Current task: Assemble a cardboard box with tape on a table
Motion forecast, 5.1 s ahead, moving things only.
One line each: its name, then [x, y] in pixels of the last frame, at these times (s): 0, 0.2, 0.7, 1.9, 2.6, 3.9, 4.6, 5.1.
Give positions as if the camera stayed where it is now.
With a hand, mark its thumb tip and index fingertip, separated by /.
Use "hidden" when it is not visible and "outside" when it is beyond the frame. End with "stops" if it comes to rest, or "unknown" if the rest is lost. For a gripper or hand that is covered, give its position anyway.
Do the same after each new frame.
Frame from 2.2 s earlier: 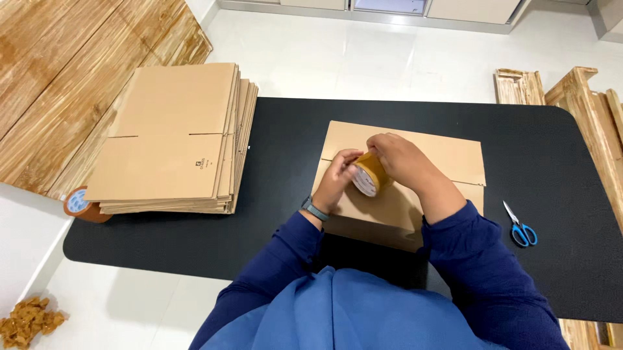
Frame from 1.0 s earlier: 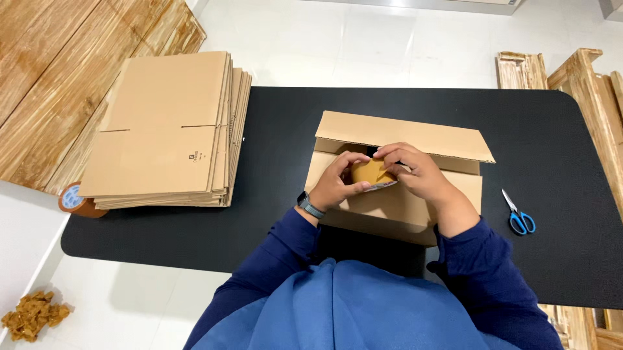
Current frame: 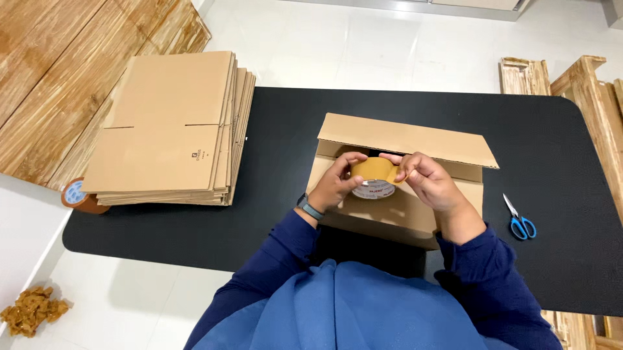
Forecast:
yellow-brown tape roll: [374, 178] [371, 176] [387, 167] [363, 124] [347, 143] [351, 148] stops
left hand: [363, 179]/[364, 155] [355, 171]/[359, 153] [371, 180]/[372, 154] [322, 113]/[320, 113] [310, 143]/[309, 144] [313, 144]/[314, 147] [310, 150]/[310, 154] [313, 150]/[315, 155]
right hand: [409, 171]/[407, 176] [412, 163]/[412, 168] [385, 146]/[378, 138] [371, 124]/[376, 99] [349, 155]/[358, 136] [349, 164]/[350, 139] [348, 169]/[350, 145] [350, 169]/[351, 147]

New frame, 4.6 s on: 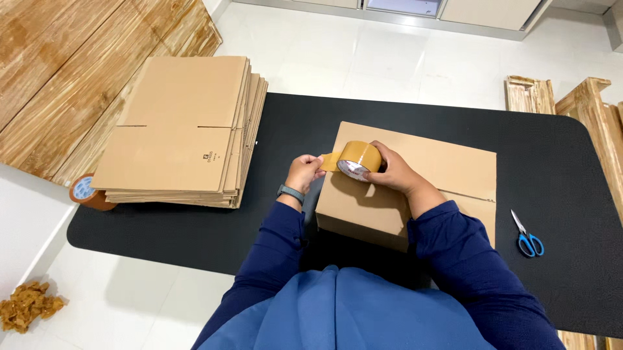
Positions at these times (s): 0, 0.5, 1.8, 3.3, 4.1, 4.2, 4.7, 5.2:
cardboard box: [406, 187] [406, 187] [406, 187] [409, 191] [416, 194] stops
yellow-brown tape roll: [358, 160] [358, 161] [358, 162] [406, 166] [436, 172] [452, 176] [470, 183] [530, 205]
left hand: [321, 157]/[321, 162] [324, 157]/[325, 163] [329, 161]/[330, 164] [364, 185]/[337, 157] [369, 190]/[353, 149] [383, 194]/[355, 149] [389, 192]/[363, 151] [388, 193]/[362, 151]
right hand: [360, 178]/[363, 155] [362, 179]/[364, 156] [362, 179]/[363, 155] [406, 171]/[395, 138] [447, 180]/[434, 150] [463, 177]/[442, 158] [483, 196]/[494, 169] [547, 205]/[514, 190]

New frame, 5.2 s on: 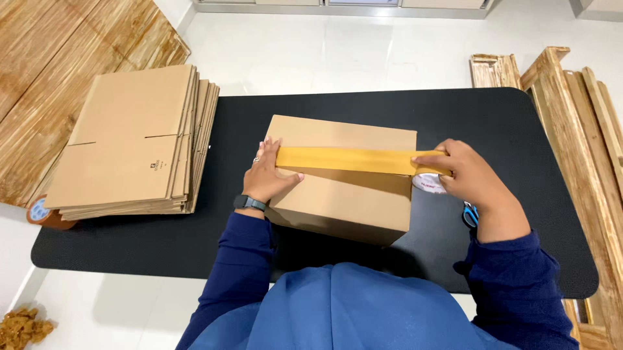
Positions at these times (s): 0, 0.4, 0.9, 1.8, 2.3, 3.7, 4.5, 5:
cardboard box: [339, 179] [339, 179] [327, 179] [316, 175] stops
yellow-brown tape roll: [432, 174] [430, 188] [417, 189] [409, 186] [417, 192] [420, 186] stops
blue-handled scissors: [470, 214] [470, 214] [470, 214] [470, 214] [470, 214] [459, 205] [417, 218] [415, 213]
left hand: [302, 179]/[279, 141] [303, 180]/[284, 145] [299, 161]/[273, 144] [398, 175]/[386, 159] [427, 173]/[426, 170] [421, 180]/[421, 175] [422, 182]/[425, 172] [404, 177]/[426, 178]
right hand: [447, 172]/[417, 161] [440, 185]/[414, 175] [430, 188]/[403, 179] [419, 197]/[412, 169] [425, 197]/[426, 177] [447, 214]/[454, 207] [428, 221]/[408, 221] [427, 215]/[403, 213]

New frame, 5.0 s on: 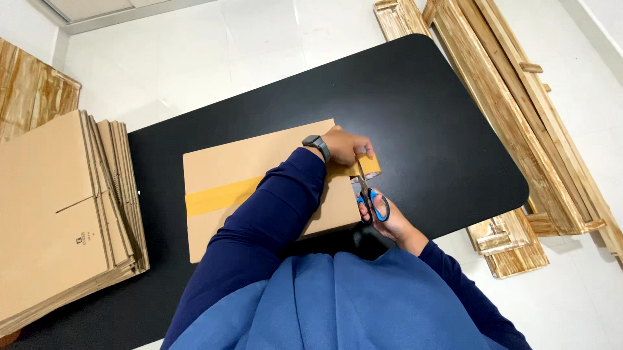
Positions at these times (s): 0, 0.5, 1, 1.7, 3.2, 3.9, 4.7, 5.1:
yellow-brown tape roll: [366, 167] [366, 168] [367, 166] [367, 162] [382, 175] [381, 188] stops
blue-handled scissors: [368, 194] [367, 195] [369, 190] [371, 188] [408, 197] [405, 200] [398, 206] [398, 206]
left hand: [347, 163]/[367, 156] [348, 165]/[370, 161] [346, 164]/[370, 160] [349, 165]/[373, 152] [347, 106]/[374, 117] [342, 106]/[376, 117] [345, 108]/[377, 121] [339, 102]/[377, 116]
right hand: [379, 193]/[358, 195] [368, 193]/[361, 198] [372, 186]/[357, 192] [374, 188]/[365, 190] [373, 186]/[372, 181] [355, 149]/[348, 150] [354, 169]/[348, 162] [358, 171]/[344, 156]

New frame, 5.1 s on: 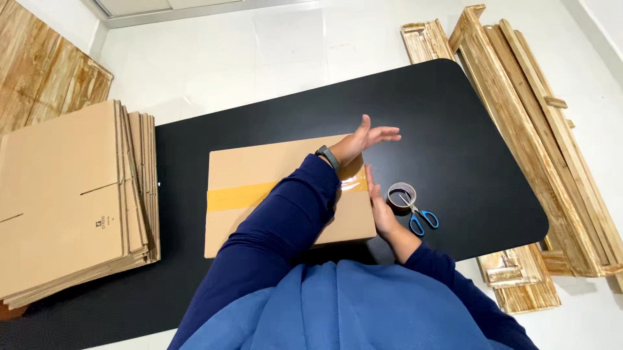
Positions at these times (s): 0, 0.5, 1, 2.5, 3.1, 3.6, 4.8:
cardboard box: [290, 194] [296, 195] [303, 188] [299, 164] [304, 173] [305, 158] [303, 194]
left hand: [364, 113]/[399, 131] [232, 155]/[197, 134] [236, 195]/[219, 178] [242, 230]/[233, 206] [245, 177]/[236, 169] [225, 222]/[237, 214] [222, 226]/[210, 191]
right hand: [375, 182]/[363, 166] [352, 188]/[369, 161] [361, 178]/[371, 147] [378, 181]/[380, 167] [347, 151]/[354, 148] [374, 188]/[379, 170] [346, 133]/[343, 124]

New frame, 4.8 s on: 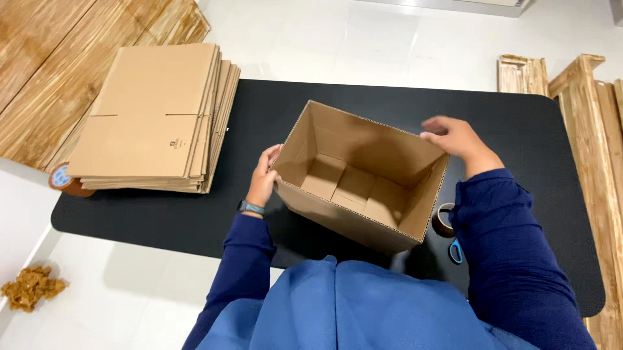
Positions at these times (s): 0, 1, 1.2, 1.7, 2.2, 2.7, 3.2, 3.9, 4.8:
left hand: [278, 180]/[279, 145] [277, 188]/[304, 185] [276, 187]/[303, 186] [288, 179]/[299, 183] [259, 179]/[302, 190] [299, 190]/[294, 179] [307, 202]/[301, 191] [313, 191]/[300, 174] [312, 190]/[299, 174]
right hand: [423, 134]/[423, 125] [443, 144]/[441, 142] [443, 146]/[437, 149] [442, 141]/[430, 130] [412, 151]/[426, 136] [454, 176]/[429, 173] [418, 219]/[417, 211] [417, 201]/[435, 181] [377, 180]/[389, 165]

